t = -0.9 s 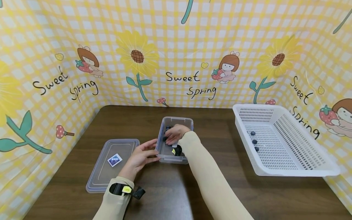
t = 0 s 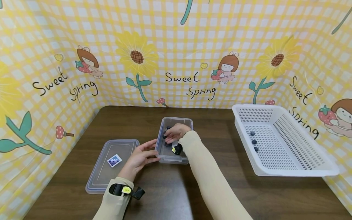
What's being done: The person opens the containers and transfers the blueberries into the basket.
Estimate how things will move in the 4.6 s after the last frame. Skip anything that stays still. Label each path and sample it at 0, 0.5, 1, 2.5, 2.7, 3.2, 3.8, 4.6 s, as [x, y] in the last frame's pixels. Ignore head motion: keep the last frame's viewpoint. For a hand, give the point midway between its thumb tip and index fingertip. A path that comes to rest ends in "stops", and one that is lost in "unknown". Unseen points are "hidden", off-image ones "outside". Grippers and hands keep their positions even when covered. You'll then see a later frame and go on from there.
blueberry: [164, 136] [168, 129] [181, 120] [243, 110] [251, 114] [259, 124] [263, 149] hidden
right hand: [159, 135] [163, 128] [175, 119] [237, 108] [245, 112] [252, 122] [252, 122] [223, 105]

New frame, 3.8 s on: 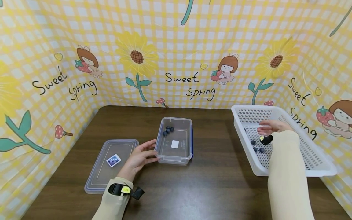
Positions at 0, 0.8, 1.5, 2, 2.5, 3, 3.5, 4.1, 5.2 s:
blueberry: [172, 130] [172, 130] [172, 130] [172, 130] [172, 130] [172, 130] [172, 130] [172, 130] [172, 118]
right hand: [251, 123] [222, 105] [187, 113] [169, 123] [167, 125] [166, 127] [165, 128] [166, 129] [166, 118]

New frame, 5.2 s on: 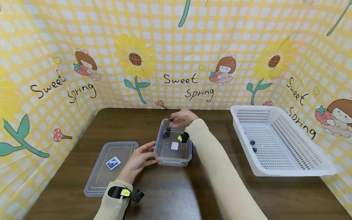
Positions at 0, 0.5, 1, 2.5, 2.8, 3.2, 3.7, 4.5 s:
blueberry: [171, 120] [178, 116] [192, 107] [254, 118] [251, 130] stops
right hand: [165, 119] [171, 114] [186, 105] [247, 116] unknown

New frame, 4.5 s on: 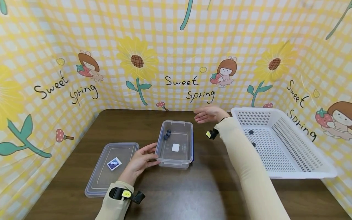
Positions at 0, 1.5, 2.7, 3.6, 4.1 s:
blueberry: [165, 137] [165, 137] [166, 140] [174, 129] [189, 118]
right hand: [188, 112] [159, 135] [160, 140] [169, 128] [183, 117]

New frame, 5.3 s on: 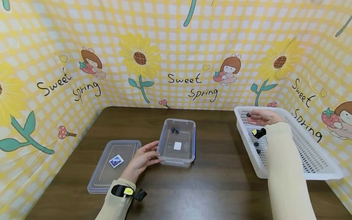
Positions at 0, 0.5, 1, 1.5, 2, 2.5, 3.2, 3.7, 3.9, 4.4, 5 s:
blueberry: [249, 115] [249, 129] stops
blueberry: [177, 131] [177, 131] [177, 131] [177, 131] [177, 131] [177, 131] [177, 131] [177, 132] [177, 132] [176, 131] [175, 124]
right hand: [242, 114] [250, 125] [240, 110] [213, 106] [188, 114] [172, 122] [171, 128] [171, 130] [169, 131] [169, 129] [168, 123]

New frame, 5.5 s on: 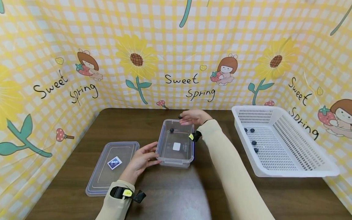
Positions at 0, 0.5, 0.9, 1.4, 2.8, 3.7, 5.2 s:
blueberry: [180, 117] [198, 106] [215, 104] [233, 106] [248, 133] stops
right hand: [174, 116] [192, 105] [209, 101] [226, 104] [247, 120] [207, 106] [167, 127]

